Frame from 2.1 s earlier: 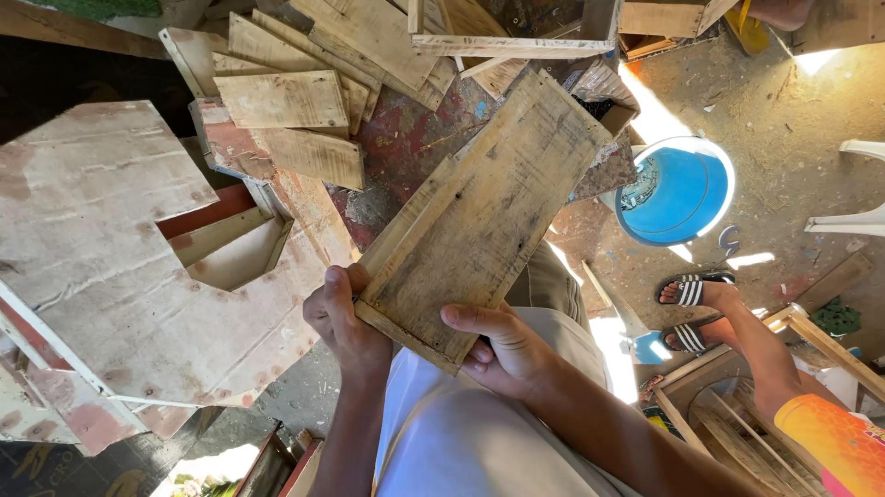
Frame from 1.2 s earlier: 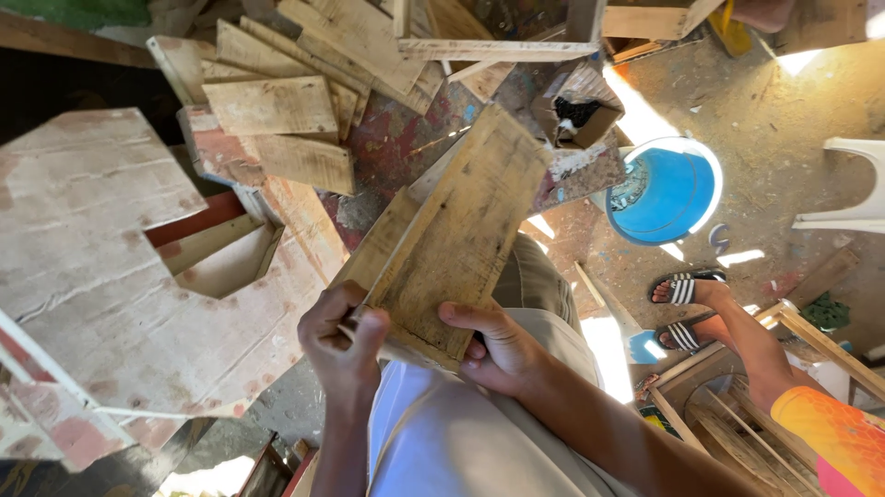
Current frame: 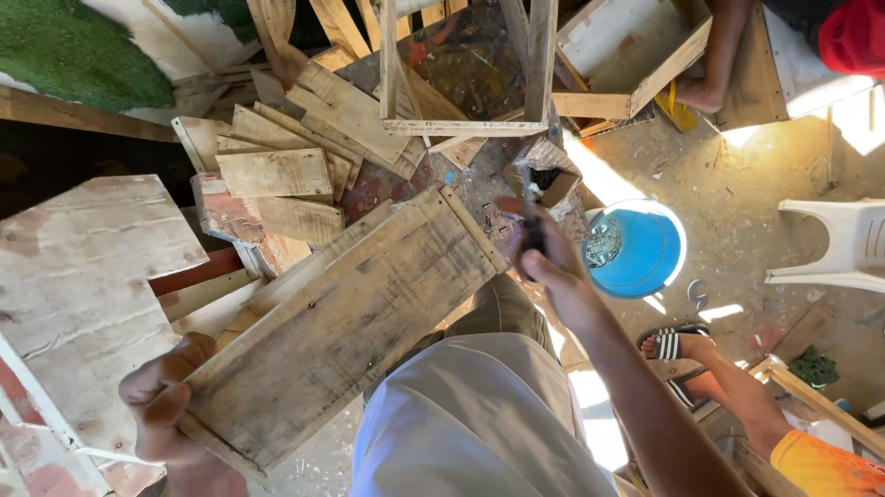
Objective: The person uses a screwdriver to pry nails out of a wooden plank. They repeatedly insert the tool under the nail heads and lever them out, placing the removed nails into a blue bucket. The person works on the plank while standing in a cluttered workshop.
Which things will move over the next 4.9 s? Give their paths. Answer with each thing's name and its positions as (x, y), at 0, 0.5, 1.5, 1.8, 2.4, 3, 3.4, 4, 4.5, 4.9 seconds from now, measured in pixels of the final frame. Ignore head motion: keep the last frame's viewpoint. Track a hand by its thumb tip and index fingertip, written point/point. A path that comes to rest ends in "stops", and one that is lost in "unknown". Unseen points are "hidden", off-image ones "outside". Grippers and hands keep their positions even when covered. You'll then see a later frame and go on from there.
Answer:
wooden plank assembly: (339, 331) (408, 267) (366, 282) stops
black-handled screwdriver: (531, 221) (491, 205) (455, 248) (454, 247) (455, 246) (457, 243) (456, 244) (457, 242) (473, 255) (470, 253)
left hand: (184, 394)/(187, 409) (326, 287)/(332, 293) (416, 291)/(393, 231) (416, 293)/(394, 230) (418, 291)/(397, 230) (420, 291)/(395, 229) (428, 290)/(393, 228) (368, 257)/(335, 225) (394, 254)/(372, 223) (458, 276)/(409, 210)
right hand: (530, 257)/(497, 208) (480, 219)/(481, 200) (442, 254)/(445, 246) (446, 253)/(449, 261) (447, 251)/(453, 261) (447, 249)/(456, 259) (444, 251)/(451, 257) (440, 246)/(447, 255) (459, 248)/(460, 257) (452, 253)/(457, 260)

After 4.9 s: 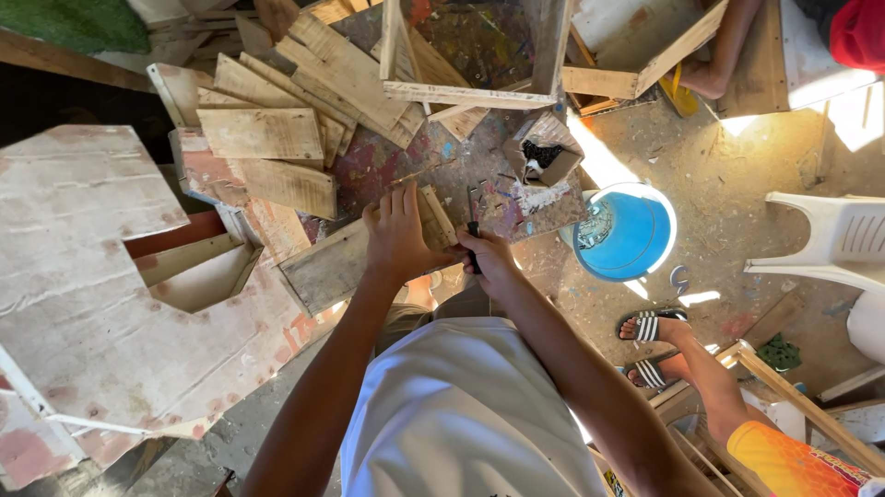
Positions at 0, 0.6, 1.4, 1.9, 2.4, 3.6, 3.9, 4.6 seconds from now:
wooden plank assembly: (366, 251) (366, 256) (366, 255) (396, 251) (395, 256) (425, 263) (468, 233) (436, 263)
black-handled screwdriver: (473, 232) (469, 234) (469, 257) (467, 269) (464, 274) (469, 281) (482, 295) (445, 336)
left hand: (462, 256)/(415, 183) (459, 241)/(420, 193) (457, 249)/(424, 191) (433, 211)/(408, 202) (433, 214)/(412, 197) (424, 244)/(409, 244) (395, 282)/(396, 274) (391, 327)/(381, 317)
right hand: (454, 231)/(459, 238) (452, 238)/(458, 244) (455, 238)/(456, 255) (455, 246)/(453, 263) (453, 249)/(451, 267) (448, 281)/(450, 295) (450, 311)/(458, 323) (423, 353)/(429, 364)

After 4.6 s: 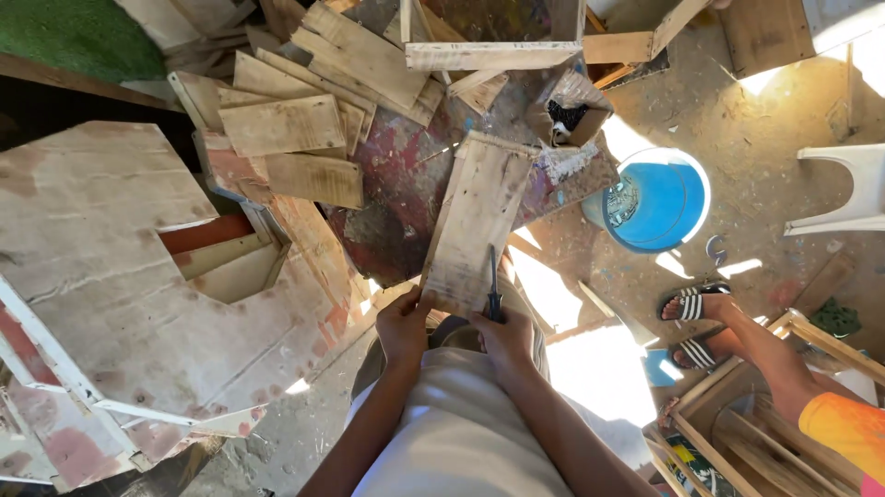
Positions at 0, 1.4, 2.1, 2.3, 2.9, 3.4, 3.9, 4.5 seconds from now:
wooden plank assembly: (476, 221) (491, 205) stops
black-handled screwdriver: (494, 294) (523, 281) (520, 283) (519, 283) (522, 281) (513, 289) (517, 285) (583, 116)
left hand: (435, 293)/(422, 285) (452, 284)/(438, 275) (452, 284)/(440, 274) (453, 284)/(441, 273) (450, 286)/(442, 277) (447, 286)/(443, 279) (469, 290)/(454, 282) (469, 290)/(456, 279)
right hand: (472, 314)/(480, 325) (500, 293)/(507, 292) (500, 295)/(507, 292) (499, 295)/(505, 291) (504, 293)/(510, 292) (503, 301)/(501, 302) (499, 298)/(499, 301) (585, 120)/(581, 123)

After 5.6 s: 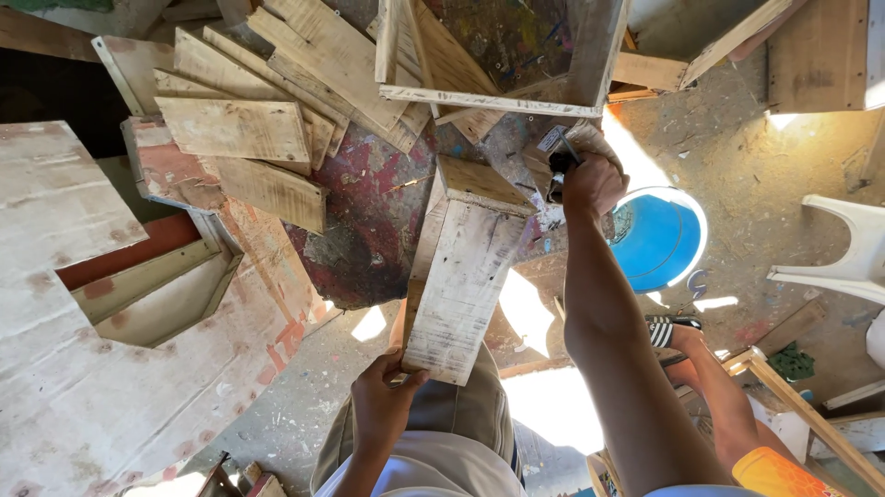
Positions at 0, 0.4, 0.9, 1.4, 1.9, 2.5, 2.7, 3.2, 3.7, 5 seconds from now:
black-handled screwdriver: (575, 160) (574, 164) (571, 366) (480, 399) (481, 390) (485, 390) (478, 387) (480, 391) (498, 422) (459, 450)
left hand: (427, 375)/(414, 352) (424, 375)/(409, 352) (431, 368)/(407, 327) (423, 356)/(413, 331) (427, 363)/(418, 337) stops
right hand: (580, 158)/(577, 167) (580, 171)/(580, 168) (547, 347)/(543, 343) (456, 393)/(457, 385) (459, 387)/(461, 381) (461, 389)/(462, 380) (456, 388)/(456, 378) (458, 388)/(460, 379) (472, 425)/(493, 407) (457, 472)/(466, 443)

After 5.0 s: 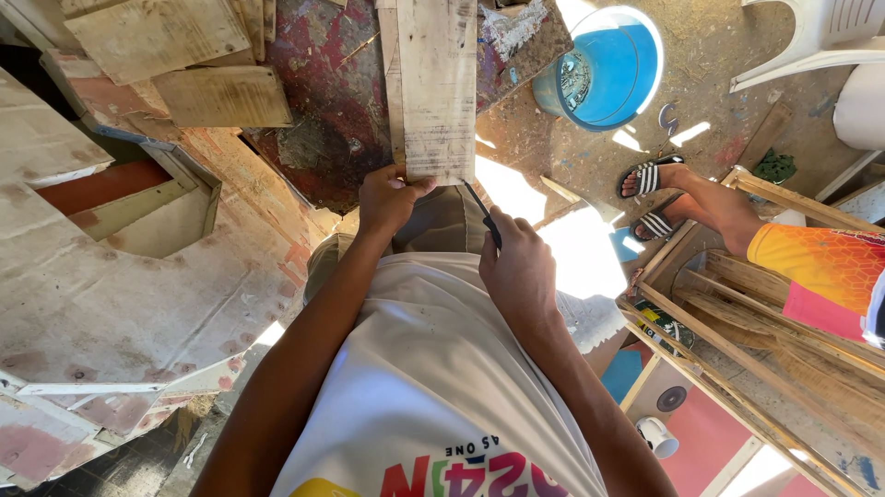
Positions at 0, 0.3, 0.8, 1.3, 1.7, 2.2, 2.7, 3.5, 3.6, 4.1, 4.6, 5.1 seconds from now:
black-handled screwdriver: (488, 218) (489, 212) (491, 195) (495, 190) stops
right hand: (493, 236)/(492, 212) (497, 242)/(503, 203) (506, 213)/(503, 191) (512, 198)/(509, 197) (515, 195)/(516, 183) (518, 194)/(516, 181) (519, 192)/(516, 180) (512, 196)/(513, 182) (511, 195)/(515, 182) (517, 181)/(522, 183) (520, 180)/(528, 193) (520, 181)/(528, 193)

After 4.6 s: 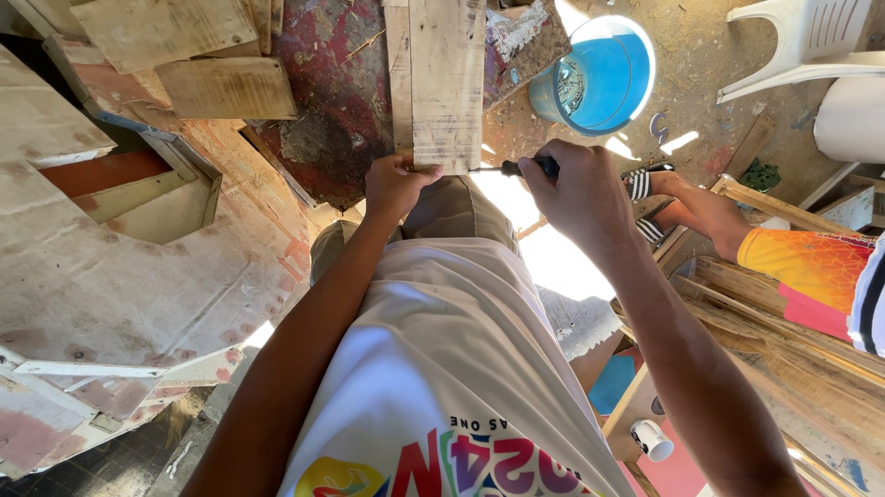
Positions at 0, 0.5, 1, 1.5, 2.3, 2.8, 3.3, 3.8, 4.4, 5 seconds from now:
right hand: (531, 161)/(539, 174) (532, 160)/(539, 174) (533, 158)/(537, 167) (535, 165)/(534, 164) (532, 174)/(528, 160) (533, 172)/(527, 159) (532, 171)/(524, 159) (532, 170)/(527, 161) (530, 164)/(530, 166) (510, 171)/(516, 168)

